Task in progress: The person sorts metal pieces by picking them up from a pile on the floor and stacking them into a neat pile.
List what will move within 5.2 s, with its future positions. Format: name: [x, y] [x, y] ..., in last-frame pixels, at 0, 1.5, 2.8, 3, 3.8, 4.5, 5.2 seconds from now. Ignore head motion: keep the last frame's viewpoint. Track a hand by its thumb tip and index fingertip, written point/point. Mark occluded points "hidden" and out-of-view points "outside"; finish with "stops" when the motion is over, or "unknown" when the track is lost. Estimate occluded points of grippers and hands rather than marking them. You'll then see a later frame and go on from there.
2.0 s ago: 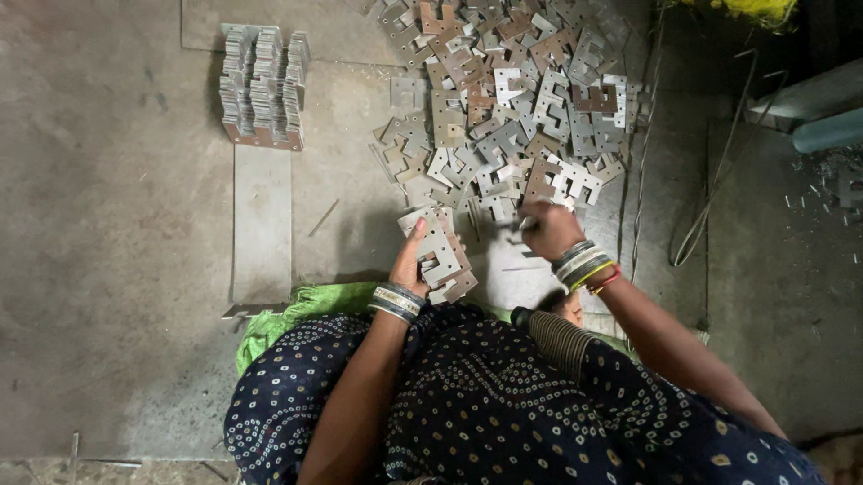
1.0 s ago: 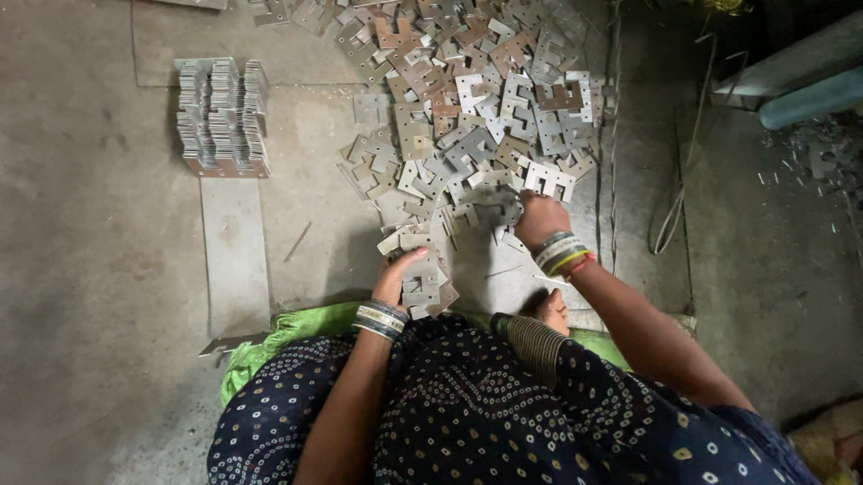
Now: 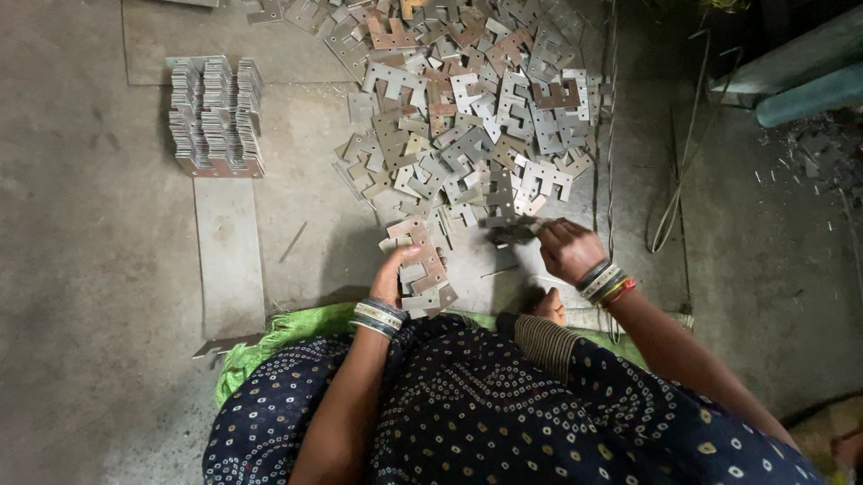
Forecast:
shiny E-shaped metal plate: [543, 182] [543, 182] [543, 182] [543, 182] [548, 201] hidden hidden
left hand: [413, 249]/[422, 244] [397, 239]/[429, 237] [407, 247]/[426, 249] [403, 242]/[424, 246] [399, 239]/[423, 250] [404, 245]/[430, 248] [396, 247]/[426, 248]
right hand: [542, 239]/[536, 227] [468, 238]/[452, 245] [510, 219]/[533, 193] [514, 226]/[520, 215] [566, 209]/[562, 196] [528, 222]/[516, 199] [521, 212]/[527, 183]

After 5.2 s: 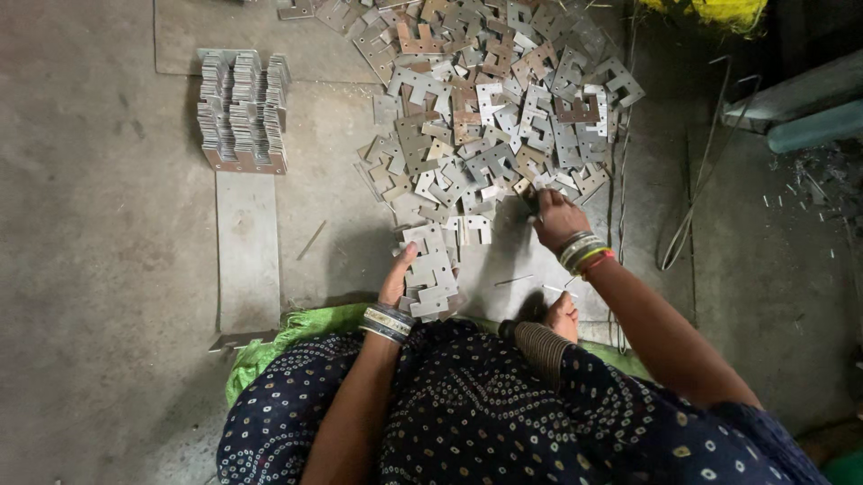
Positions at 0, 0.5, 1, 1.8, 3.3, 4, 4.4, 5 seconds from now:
bundle of E-shaped metal plates: [430, 272] [413, 257] [398, 254] [392, 258] [434, 261] stops
left hand: [411, 246]/[440, 249] [379, 234]/[418, 235] [368, 243]/[402, 228] [367, 247]/[383, 235] [383, 225]/[406, 204] [387, 225]/[403, 205] [387, 227]/[408, 206] [388, 229]/[413, 211]
right hand: [535, 219]/[543, 189] [533, 249]/[519, 243] [540, 237]/[533, 228] [448, 232]/[440, 213] [444, 288]/[458, 224] [445, 287]/[459, 219] [440, 288]/[457, 220] [454, 284]/[459, 222]

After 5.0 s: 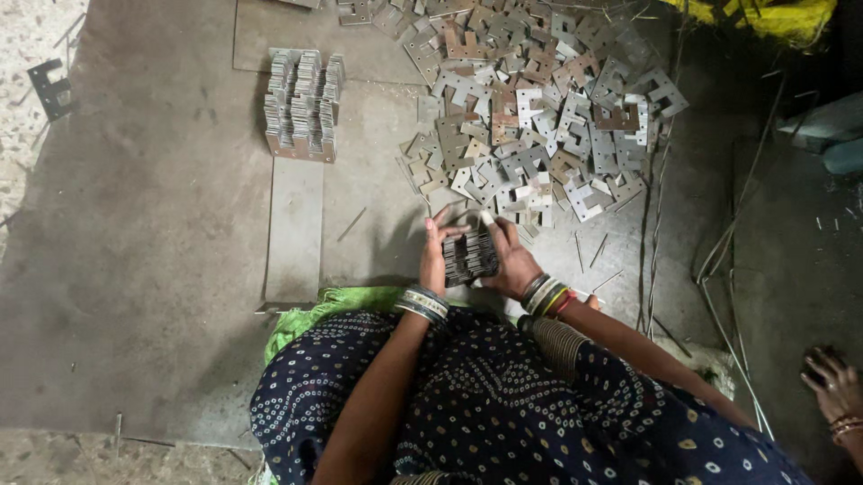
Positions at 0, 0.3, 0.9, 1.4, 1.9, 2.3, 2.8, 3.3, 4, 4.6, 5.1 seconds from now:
bundle of E-shaped metal plates: [469, 255] [470, 266] [491, 254] [354, 185] [281, 162] hidden hidden hidden hidden hidden hidden
long row of stacked metal plates: [302, 104] [302, 104] [302, 104] [302, 104] [302, 104] [300, 118] [328, 122] [315, 106] [317, 93] [300, 99] [300, 99]
left hand: [424, 223]/[448, 209] [437, 227]/[450, 211] [480, 278]/[475, 240] [377, 206]/[343, 181] [285, 186]/[250, 106] [230, 65]/[217, 56] [235, 35]/[287, 35] [231, 49]/[262, 45] [292, 88]/[267, 62] [463, 206]/[445, 188] [495, 164]/[470, 129]
right hand: [483, 282]/[492, 222] [485, 288]/[494, 231] [500, 277]/[508, 227] [488, 286]/[509, 238] [484, 258]/[491, 212] [396, 111]/[408, 68] [336, 70]/[359, 51] [344, 74]/[367, 53] [310, 125]/[342, 89] [588, 149]/[587, 131] [544, 168]/[530, 135]

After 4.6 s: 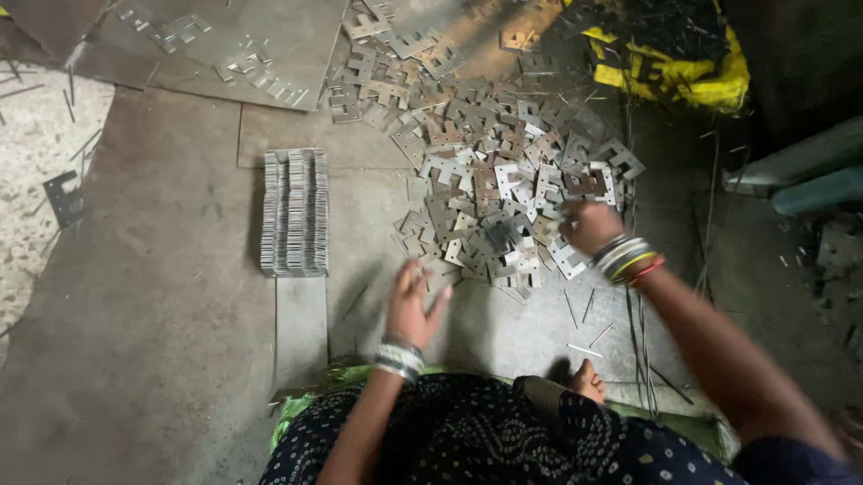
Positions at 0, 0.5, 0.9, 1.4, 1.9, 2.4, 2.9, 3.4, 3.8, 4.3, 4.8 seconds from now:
small bundle of E-shaped metal plates: hidden hidden hidden [450, 203] [431, 287] [459, 316] [461, 314] [427, 300] [412, 293] [421, 291] [430, 305]
left hand: [449, 290]/[431, 272] [477, 244]/[450, 214] [463, 225]/[445, 216] [467, 220]/[451, 220] [433, 279]/[433, 275] [464, 302]/[447, 290] [458, 307]/[464, 291] [409, 260]/[417, 264] [403, 268]/[405, 256] [397, 269]/[410, 266] [396, 285]/[427, 277]
right hand: [561, 224]/[557, 208] [524, 242]/[507, 212] [530, 264]/[514, 234] [531, 287]/[523, 263] [526, 287]/[527, 256] [526, 270]/[531, 254] [511, 272]/[526, 249] [477, 249]/[472, 232] [451, 239]/[445, 225] [480, 236]/[469, 224] [501, 281]/[474, 269]

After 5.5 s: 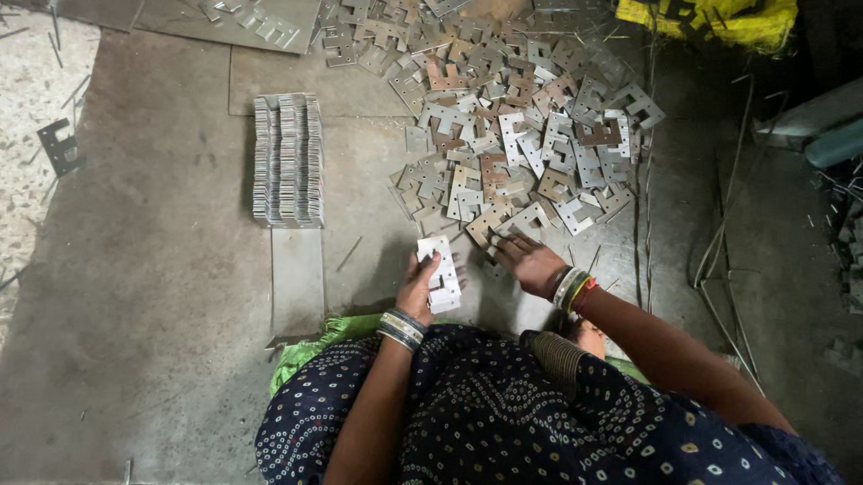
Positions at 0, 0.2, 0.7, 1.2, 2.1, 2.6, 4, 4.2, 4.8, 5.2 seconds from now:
grey E-shaped metal plate: hidden hidden hidden hidden hidden [477, 201] [477, 201] [477, 206] [453, 245] hidden
left hand: [437, 256]/[440, 245] [430, 252]/[427, 243] [425, 250]/[441, 245] [430, 249]/[449, 248] [436, 252]/[450, 252] [437, 263]/[445, 259] [419, 257]/[446, 259] [396, 258]/[431, 259] [410, 264]/[431, 257] [389, 259]/[426, 251]
right hand: [525, 269]/[499, 252] [515, 250]/[499, 235] [554, 234]/[534, 225] [541, 243]/[540, 217] [526, 249]/[513, 244] [517, 227]/[500, 222] [519, 221]/[503, 219] [496, 224]/[480, 216] [479, 260]/[464, 233] [466, 224]/[450, 196]

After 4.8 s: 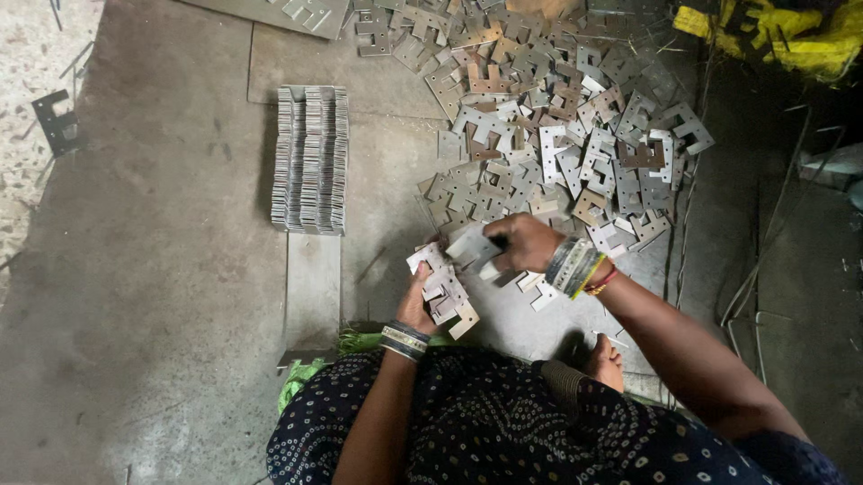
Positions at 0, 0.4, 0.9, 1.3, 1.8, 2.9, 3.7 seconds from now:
left hand: [420, 264]/[441, 259] [400, 258]/[438, 252] [410, 260]/[433, 250] [417, 264]/[436, 253] [418, 257]/[443, 258] [418, 256]/[444, 254] [400, 260]/[430, 257]
right hand: [492, 266]/[479, 238] [482, 229]/[468, 199] [482, 220]/[475, 191] [508, 201]/[512, 193] [519, 254]/[532, 246] [462, 221]/[445, 196] [533, 206]/[514, 196]

